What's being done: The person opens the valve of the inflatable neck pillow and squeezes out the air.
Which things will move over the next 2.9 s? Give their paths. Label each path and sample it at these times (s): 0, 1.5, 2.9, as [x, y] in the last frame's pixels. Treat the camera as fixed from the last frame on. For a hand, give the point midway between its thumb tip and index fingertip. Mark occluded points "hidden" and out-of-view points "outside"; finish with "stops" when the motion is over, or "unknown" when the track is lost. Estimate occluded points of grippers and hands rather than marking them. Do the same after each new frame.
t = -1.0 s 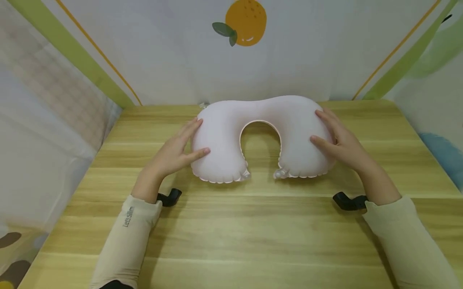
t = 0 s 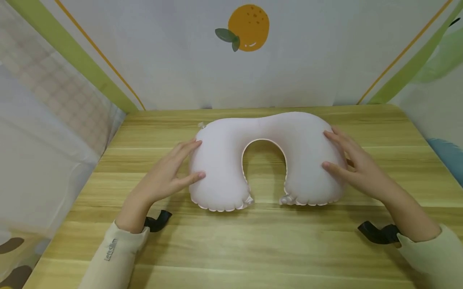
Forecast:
pale pink inflatable neck pillow: [263, 128] [273, 143] [271, 143]
left hand: [199, 158] [205, 176] [193, 141]
right hand: [320, 149] [342, 173] [305, 123]

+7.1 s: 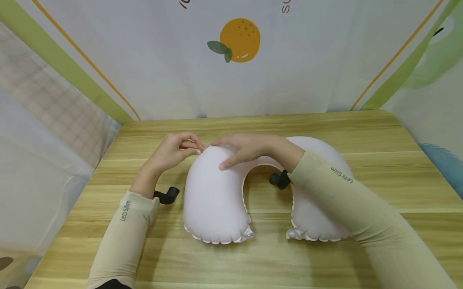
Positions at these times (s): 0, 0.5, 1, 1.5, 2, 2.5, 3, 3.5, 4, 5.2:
left hand: [197, 151] [199, 149] [201, 152] [202, 154] [202, 154] [203, 164] [207, 167] [207, 168] stops

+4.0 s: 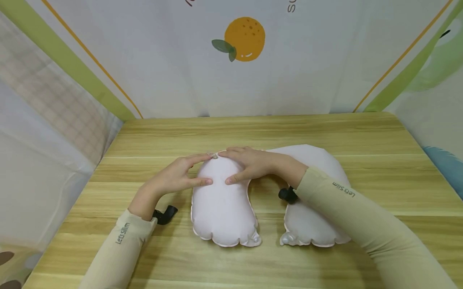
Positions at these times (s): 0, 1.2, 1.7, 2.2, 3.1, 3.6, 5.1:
left hand: [209, 169] [210, 170] [211, 171] [212, 173] [207, 179] [209, 183] [208, 183]

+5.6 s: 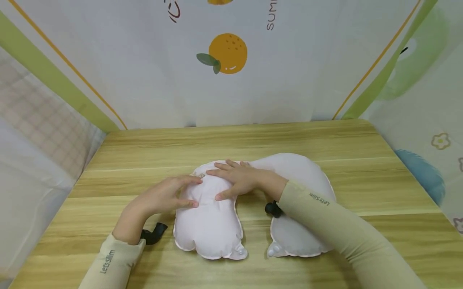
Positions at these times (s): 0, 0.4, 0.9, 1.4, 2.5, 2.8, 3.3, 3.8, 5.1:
left hand: [196, 193] [196, 194] [197, 194] [196, 195] [197, 194] [200, 196] [201, 199] stops

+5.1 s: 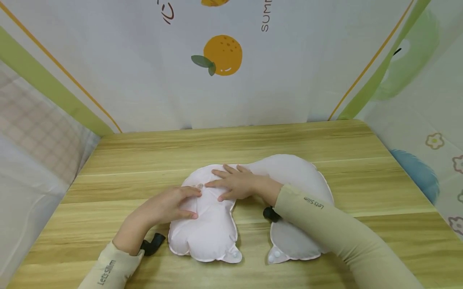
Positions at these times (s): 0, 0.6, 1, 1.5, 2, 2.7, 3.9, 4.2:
left hand: [196, 206] [195, 207] [191, 203] [188, 186] [197, 185] [197, 190] [199, 190] [202, 192]

